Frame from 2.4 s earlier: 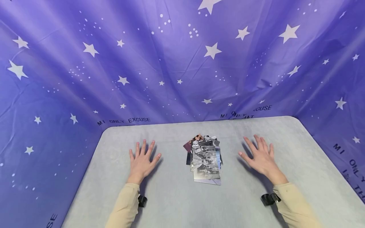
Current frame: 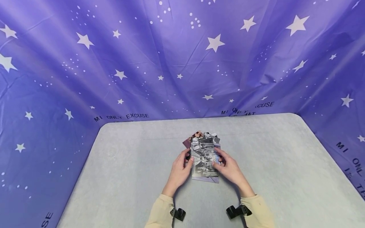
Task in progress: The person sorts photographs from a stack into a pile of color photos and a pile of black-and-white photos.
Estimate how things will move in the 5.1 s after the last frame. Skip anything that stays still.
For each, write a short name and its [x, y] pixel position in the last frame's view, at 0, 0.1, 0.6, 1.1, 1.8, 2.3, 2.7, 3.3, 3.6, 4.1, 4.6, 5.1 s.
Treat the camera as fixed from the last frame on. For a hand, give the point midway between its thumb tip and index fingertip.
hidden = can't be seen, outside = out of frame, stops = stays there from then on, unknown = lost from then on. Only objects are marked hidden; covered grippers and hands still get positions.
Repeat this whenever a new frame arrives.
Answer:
black-and-white group photo: [205, 160] [204, 161] [204, 159] [202, 158] [199, 159] [197, 159] [194, 160] [185, 160] [178, 158] [166, 157] [157, 158] [153, 158]
left hand: [194, 154] [194, 154] [192, 156] [190, 156] [187, 156] [186, 158] [183, 159] [175, 158] [168, 156] [156, 156] [147, 156] [144, 157]
right hand: [217, 157] [217, 156] [214, 156] [214, 155] [214, 155] [210, 156] [205, 155] [197, 155] [190, 153] [178, 153] [168, 153] [165, 155]

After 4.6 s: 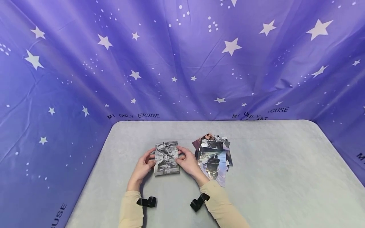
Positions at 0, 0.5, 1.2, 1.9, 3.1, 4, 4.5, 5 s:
left hand: [157, 156] [154, 156] [155, 155] [156, 155] [160, 155] [183, 157] [198, 159] [201, 160]
right hand: [178, 154] [175, 156] [175, 156] [176, 157] [185, 156] [207, 157] [220, 157] [227, 163]

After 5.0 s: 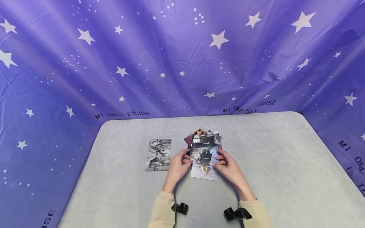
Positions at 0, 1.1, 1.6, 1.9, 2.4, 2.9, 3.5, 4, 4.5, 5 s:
blue-purple color photo: [205, 161] [209, 160] [212, 156] [220, 155] [229, 155] [237, 154] [249, 154] stops
left hand: [193, 156] [198, 156] [202, 155] [210, 154] [220, 152] [228, 150] [242, 149] [243, 151] [241, 150] [240, 153]
right hand: [218, 158] [223, 158] [226, 155] [233, 153] [241, 153] [250, 153] [262, 152] stops

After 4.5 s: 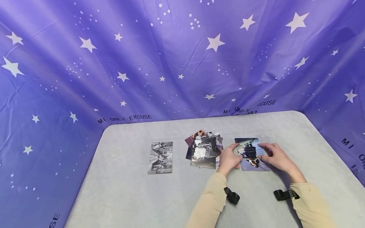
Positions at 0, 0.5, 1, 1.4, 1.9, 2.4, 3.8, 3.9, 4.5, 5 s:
dark glossy black-and-white photo: [204, 152] [204, 152] [204, 152] [204, 152] [204, 152] [204, 152] [193, 154] [191, 154] [181, 153] [171, 154]
left hand: [242, 150] [241, 153] [219, 148] [201, 146] [191, 148] [192, 150] [183, 152] [181, 152] [171, 153] [161, 154]
right hand: [263, 152] [262, 150] [261, 146] [246, 147] [230, 151] [221, 153] [208, 151] [206, 151] [196, 150] [185, 151]

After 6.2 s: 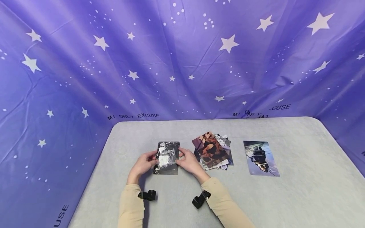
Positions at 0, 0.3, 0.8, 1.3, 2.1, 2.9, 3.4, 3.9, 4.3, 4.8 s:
red-orange color photo: [210, 149] [210, 149] [210, 149] [210, 149] [210, 149] [209, 151] [212, 153] [213, 155] [216, 158] [224, 157]
left hand: [159, 157] [159, 156] [163, 154] [175, 154] [194, 152] [201, 154] [201, 154] [201, 154] [204, 152] [212, 151]
right hand: [180, 156] [181, 156] [190, 153] [198, 153] [214, 149] [223, 146] [225, 148] [228, 150] [231, 151] [238, 152]

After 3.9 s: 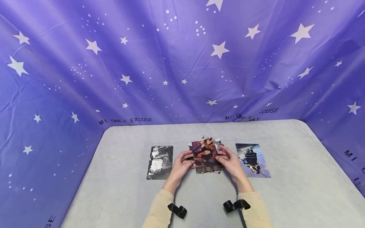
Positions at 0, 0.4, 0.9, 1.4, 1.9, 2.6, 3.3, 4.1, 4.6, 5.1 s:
red-orange color photo: [206, 156] [210, 156] [216, 156] [222, 157] [229, 158] [246, 158] [254, 161] stops
left hand: [195, 158] [198, 155] [205, 154] [212, 156] [220, 156] [236, 156] [246, 159] [246, 160] [246, 168] [242, 169]
right hand: [221, 153] [224, 153] [230, 154] [236, 154] [244, 154] [261, 154] [267, 157] [266, 157] [267, 156] [264, 152]

